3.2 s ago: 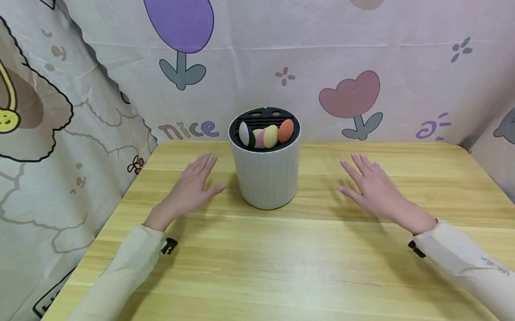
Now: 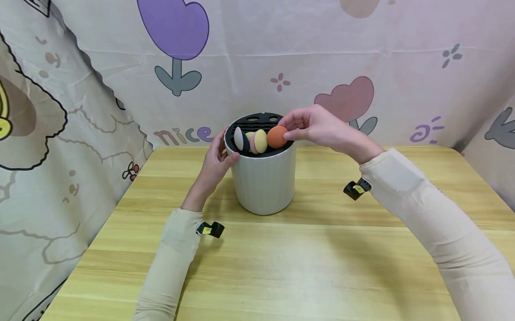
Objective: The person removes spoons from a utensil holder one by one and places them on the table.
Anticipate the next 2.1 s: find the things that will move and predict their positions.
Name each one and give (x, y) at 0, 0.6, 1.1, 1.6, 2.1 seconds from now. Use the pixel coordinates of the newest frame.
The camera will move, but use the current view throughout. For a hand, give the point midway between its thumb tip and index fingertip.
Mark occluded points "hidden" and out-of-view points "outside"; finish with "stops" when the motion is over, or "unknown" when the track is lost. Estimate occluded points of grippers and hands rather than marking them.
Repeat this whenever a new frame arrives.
orange spoon: (277, 137) (277, 132) (279, 123) (280, 117) hidden
right hand: (277, 133) (276, 124) (277, 114) (277, 93) unknown

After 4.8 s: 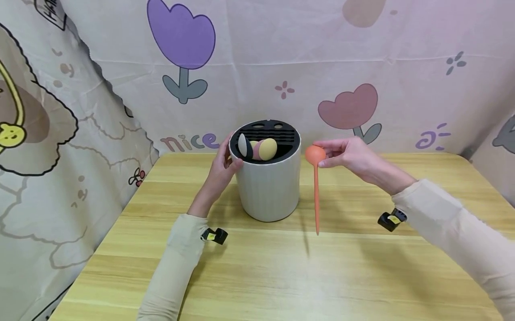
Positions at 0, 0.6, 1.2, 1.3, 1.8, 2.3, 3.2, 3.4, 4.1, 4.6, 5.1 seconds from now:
orange spoon: (316, 181) (315, 201) (312, 209) (313, 210) (310, 217) stops
right hand: (312, 154) (309, 177) (307, 186) (307, 187) (305, 195) (303, 195) (308, 185) (314, 164) (303, 137) (278, 137) (263, 141)

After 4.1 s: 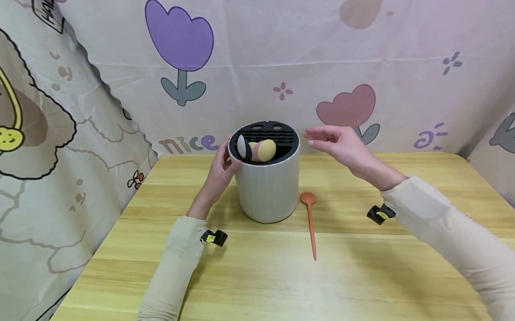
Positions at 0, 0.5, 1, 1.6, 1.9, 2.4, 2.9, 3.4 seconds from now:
pale yellow spoon: (266, 151) (266, 151) (265, 150) (267, 148) (269, 150) (269, 140) (277, 125) hidden
right hand: (302, 137) (277, 138) (261, 142) (266, 145) (267, 147) (268, 134) (275, 110) unknown

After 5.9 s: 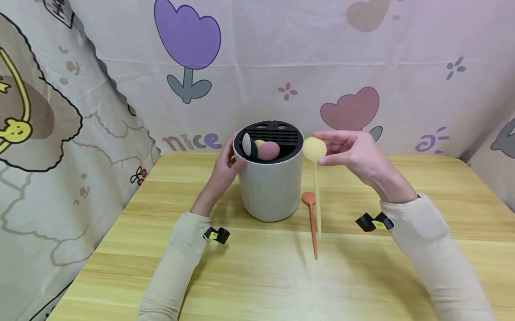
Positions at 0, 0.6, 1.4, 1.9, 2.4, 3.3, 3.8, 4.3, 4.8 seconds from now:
pale yellow spoon: (316, 178) (323, 186) (330, 200) (333, 205) (334, 211) (333, 217) stops
right hand: (312, 149) (322, 163) (325, 177) (327, 185) (326, 190) (325, 195) (323, 197) stops

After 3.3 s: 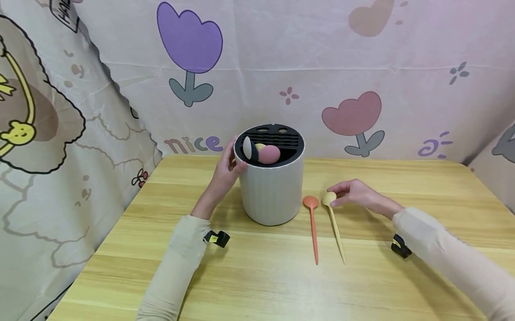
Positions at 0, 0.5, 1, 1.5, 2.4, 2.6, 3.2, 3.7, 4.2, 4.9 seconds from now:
right hand: (326, 198) (324, 201) (326, 203) (327, 202) (316, 157) (308, 150) (280, 144) (266, 148) (265, 153) (273, 146)

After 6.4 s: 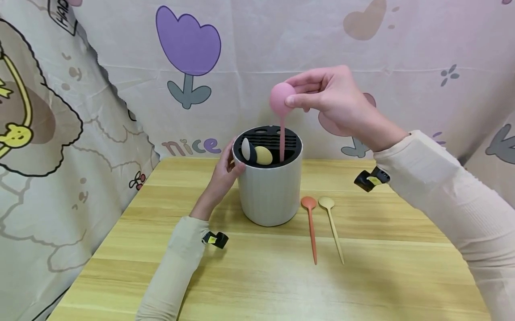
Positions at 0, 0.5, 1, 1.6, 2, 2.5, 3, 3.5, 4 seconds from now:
pink spoon: (282, 119) (289, 102) (289, 124) (295, 150) (298, 166) (301, 181) (312, 186) (324, 197) (338, 212)
right hand: (280, 92) (292, 68) (287, 90) (292, 116) (295, 138) (298, 151) (307, 157) (318, 168) (329, 186)

